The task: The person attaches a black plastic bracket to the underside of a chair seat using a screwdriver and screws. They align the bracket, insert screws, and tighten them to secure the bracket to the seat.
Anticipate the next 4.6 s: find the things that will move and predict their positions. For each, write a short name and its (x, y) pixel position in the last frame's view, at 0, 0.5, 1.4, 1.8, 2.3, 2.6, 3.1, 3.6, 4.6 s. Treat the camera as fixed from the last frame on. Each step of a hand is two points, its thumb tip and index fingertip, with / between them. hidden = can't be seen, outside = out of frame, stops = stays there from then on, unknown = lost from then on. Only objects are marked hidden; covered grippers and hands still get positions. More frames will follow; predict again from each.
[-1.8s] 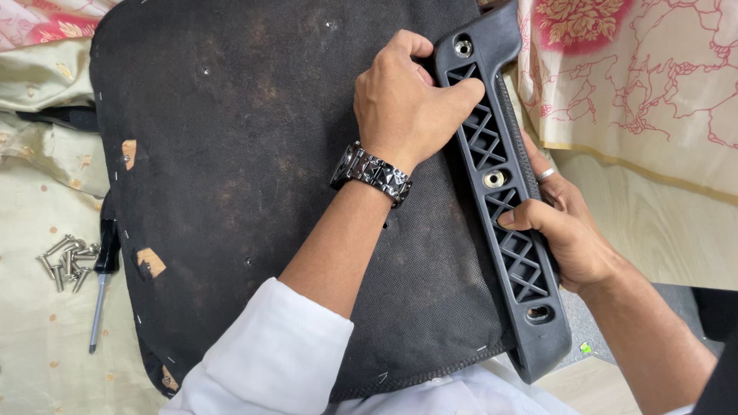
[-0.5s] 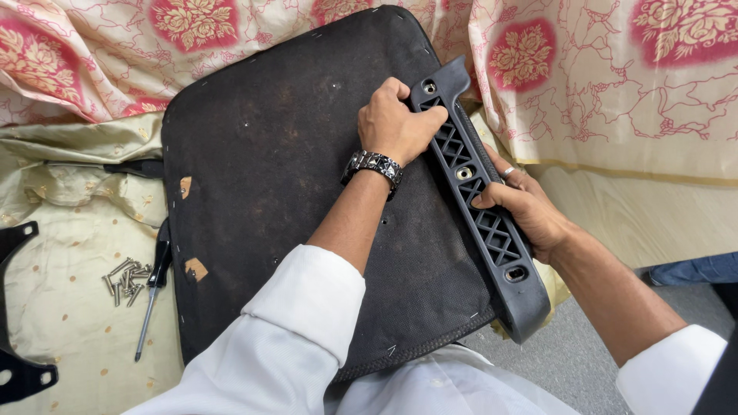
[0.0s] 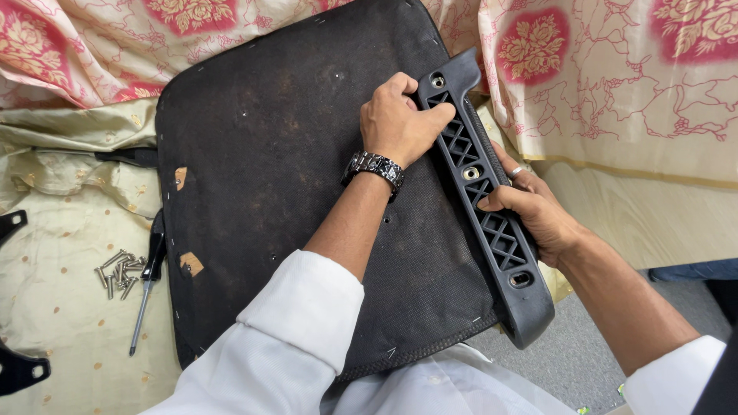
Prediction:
left hand: (448, 109)/(419, 94) (447, 105)/(423, 94) (450, 106)/(421, 92) (449, 109)/(418, 93) (448, 108)/(417, 88) (377, 118)/(351, 92) (145, 323)/(132, 318) (141, 323)/(125, 319) (137, 275)/(122, 277)

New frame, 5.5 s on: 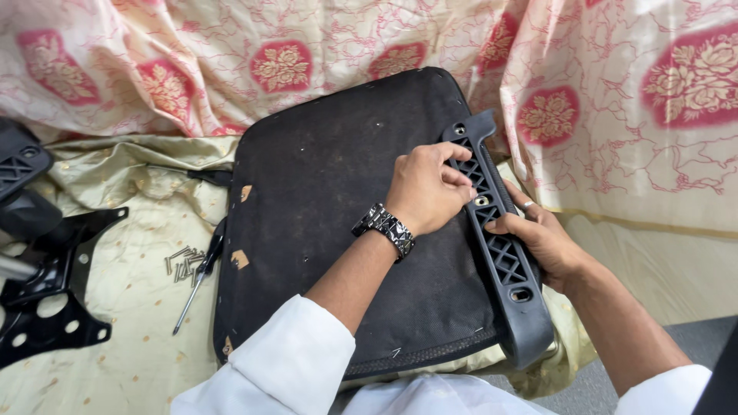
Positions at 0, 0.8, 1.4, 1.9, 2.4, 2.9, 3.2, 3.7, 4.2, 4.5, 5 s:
black-handled screwdriver: (203, 271) (203, 271) (203, 271) (203, 271) (203, 271) (204, 256) (204, 173) (432, 142) (437, 139) (437, 140) (471, 123)
left hand: (473, 188)/(470, 155) (487, 198)/(485, 179) (495, 198)/(478, 191) (512, 207)/(468, 191) (205, 252)/(196, 245) (212, 264)/(194, 260) (223, 174)/(216, 177) (444, 140)/(439, 131) (451, 139)/(443, 129) (450, 141)/(443, 131) (494, 132)/(465, 118)

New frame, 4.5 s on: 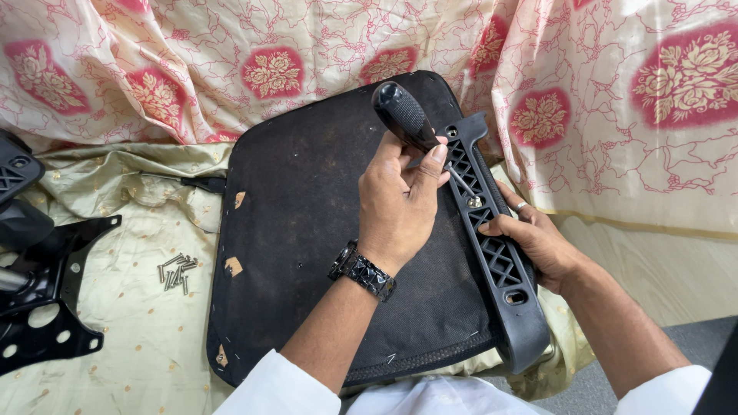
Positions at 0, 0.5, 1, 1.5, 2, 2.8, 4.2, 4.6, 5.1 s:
black-handled screwdriver: (430, 144) (463, 126) (471, 121) (475, 102) (474, 95) (484, 99) (477, 95) (469, 99) (462, 93)
left hand: (444, 145)/(437, 135) (488, 135)/(458, 122) (519, 118)/(451, 39) (511, 80)/(472, 14) (513, 53)/(491, 11) (524, 66)/(511, 16) (537, 61)/(486, 9) (505, 64)/(469, 17) (493, 53)/(470, 17)

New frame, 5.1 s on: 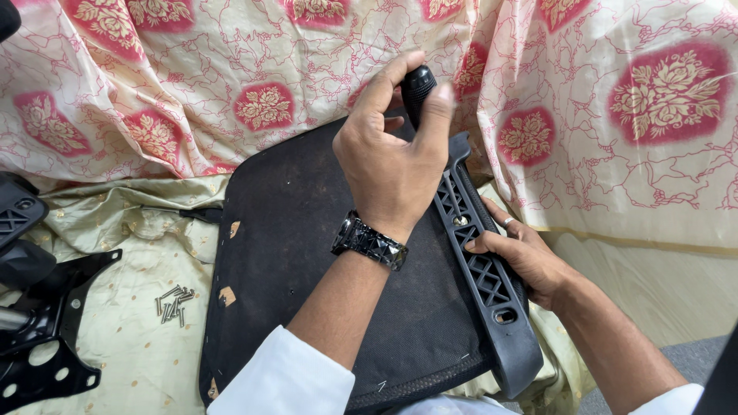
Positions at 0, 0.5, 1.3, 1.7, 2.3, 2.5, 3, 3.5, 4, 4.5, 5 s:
black plastic lattice bracket: (467, 235) (468, 237) (470, 234) (480, 243) (479, 244) (474, 239) (468, 233) stops
black-handled screwdriver: (429, 124) (448, 134) (455, 133) (476, 152) (481, 162) (456, 145) (441, 141) (450, 138) (445, 136) (444, 134) (445, 129)
left hand: (448, 89)/(424, 58) (482, 99)/(451, 64) (497, 100)/(461, 62) (528, 120)/(475, 75) (533, 131)/(478, 84) (487, 121)/(451, 81) (481, 112)/(437, 70) (494, 101)/(457, 69) (488, 110)/(445, 70) (484, 109)/(445, 60) (499, 109)/(447, 54)

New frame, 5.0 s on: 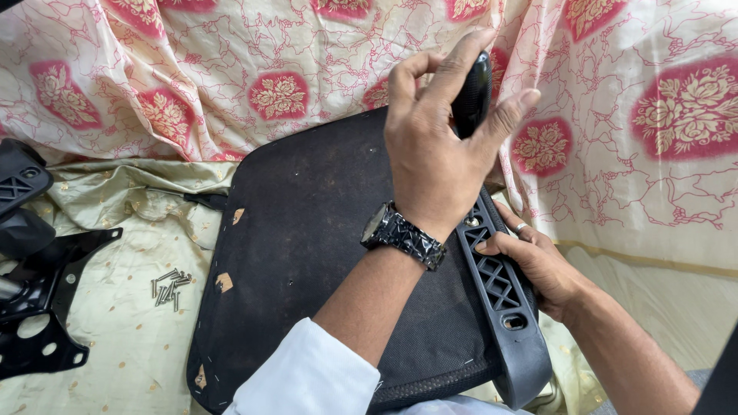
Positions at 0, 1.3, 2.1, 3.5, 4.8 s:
black-handled screwdriver: (472, 124) (453, 117) (455, 118) (458, 125) (462, 125)
left hand: (530, 107)/(482, 46) (478, 79)/(449, 31) (491, 74)/(476, 27) (503, 100)/(463, 50) (495, 84)/(470, 44)
right hand: (485, 248)/(489, 206) (487, 247)/(485, 203) (485, 249)/(492, 208) (479, 245)/(478, 233) (479, 245)/(498, 222)

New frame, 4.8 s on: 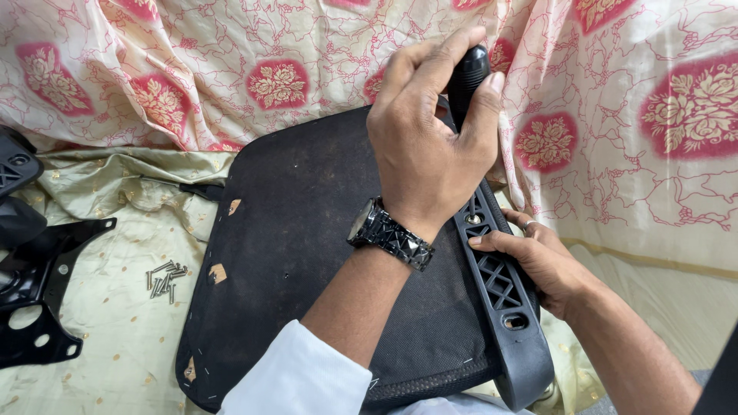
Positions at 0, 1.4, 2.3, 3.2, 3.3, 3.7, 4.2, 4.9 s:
black-handled screwdriver: (468, 118) (484, 125) (469, 116) (468, 117) (472, 116) (475, 118) (480, 117) (481, 116)
left hand: (505, 75)/(480, 32) (534, 96)/(497, 45) (492, 83)/(482, 40) (499, 92)/(477, 46) (493, 83)/(482, 36) (514, 84)/(485, 41) (517, 82)/(492, 54) (514, 79)/(496, 36)

